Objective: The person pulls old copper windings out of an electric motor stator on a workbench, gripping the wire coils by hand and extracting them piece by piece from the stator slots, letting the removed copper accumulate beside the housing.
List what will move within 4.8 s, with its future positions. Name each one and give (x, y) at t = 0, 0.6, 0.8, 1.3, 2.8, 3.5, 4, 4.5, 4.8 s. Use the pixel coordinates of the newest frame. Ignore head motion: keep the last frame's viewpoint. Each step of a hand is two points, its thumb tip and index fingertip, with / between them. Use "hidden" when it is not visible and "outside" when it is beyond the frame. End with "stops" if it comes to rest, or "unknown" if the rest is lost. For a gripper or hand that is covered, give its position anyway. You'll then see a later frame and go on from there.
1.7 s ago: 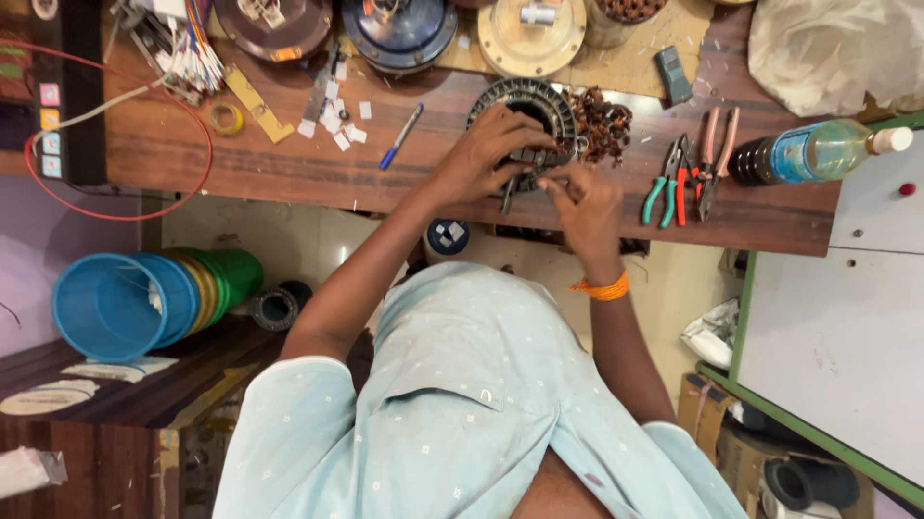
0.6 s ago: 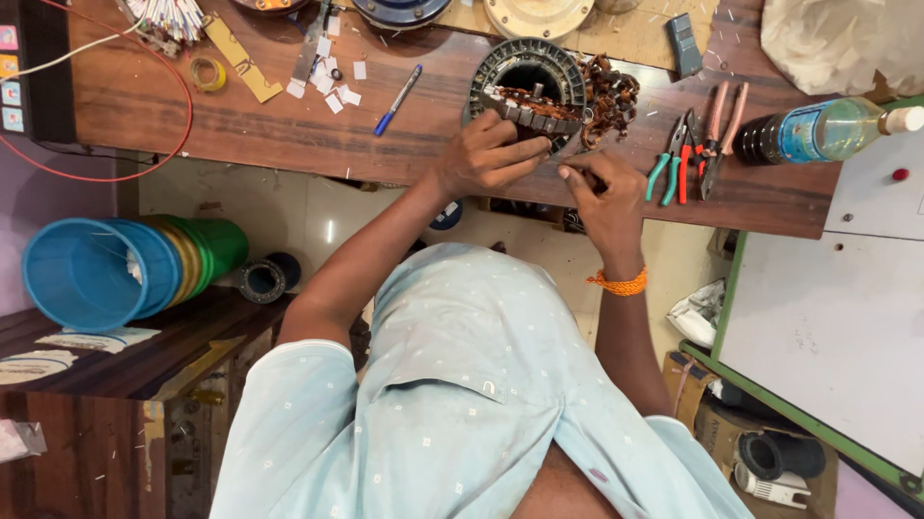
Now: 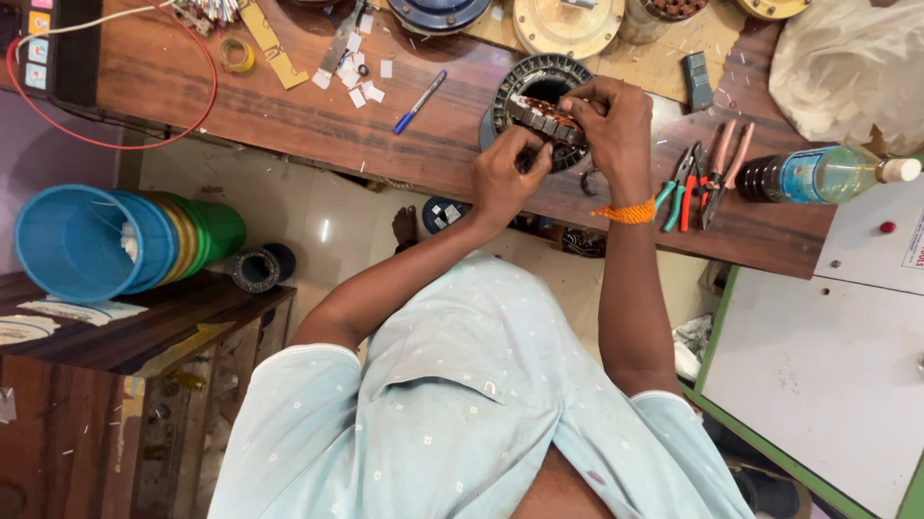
motor stator with copper windings and shaft: (544, 123) (559, 131) (561, 132) (554, 123) (558, 131) (547, 120) (553, 133) (555, 135) (554, 125)
left hand: (549, 149)/(536, 150) (551, 143)/(578, 71) (548, 145)/(580, 105) (549, 155)/(545, 148) (544, 166)/(564, 157) (548, 143)/(536, 148) (555, 151)/(584, 87) (551, 148)/(582, 151) (548, 165)/(560, 159)
right hand: (568, 102)/(575, 98) (587, 157)/(593, 156) (554, 162)/(562, 159) (562, 183)/(565, 180) (550, 175)/(556, 176) (570, 102)/(573, 96) (594, 146)/(596, 141) (554, 169)/(557, 171) (557, 187)/(561, 180)

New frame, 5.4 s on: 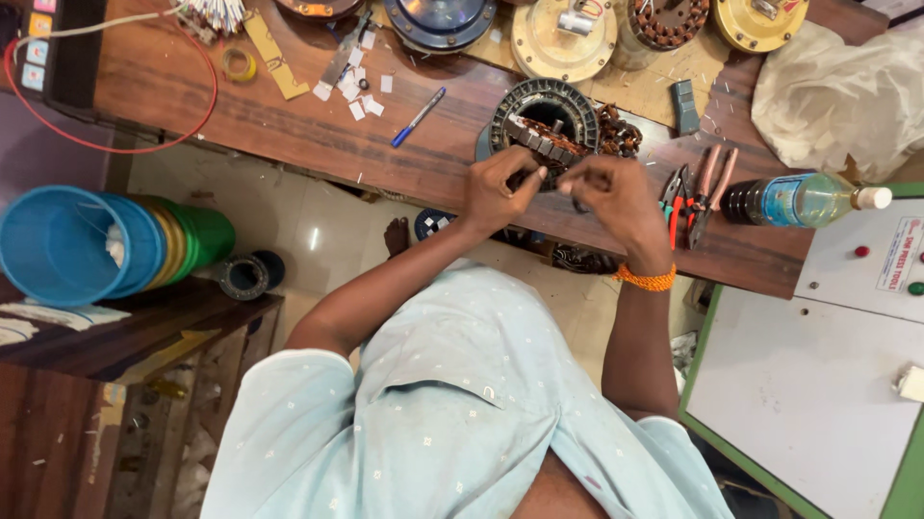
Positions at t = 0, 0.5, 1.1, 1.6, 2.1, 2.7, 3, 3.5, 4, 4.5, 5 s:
left hand: (540, 170)/(531, 169) (544, 174)/(530, 175) (544, 175)/(572, 128) (535, 190)/(552, 179) (546, 171)/(546, 166) (552, 163)/(545, 153) (545, 167)/(573, 98) (542, 167)/(567, 144) (537, 168)/(572, 149) (527, 179)/(551, 172) (531, 166)/(522, 164)
right hand: (563, 185)/(562, 177) (564, 126)/(568, 125) (565, 185)/(570, 184) (549, 205)/(554, 203) (564, 135)/(569, 134) (566, 120)/(571, 119) (588, 155)/(589, 151) (575, 174)/(578, 177) (552, 184)/(556, 183) (542, 203)/(546, 197) (570, 137)/(577, 130)

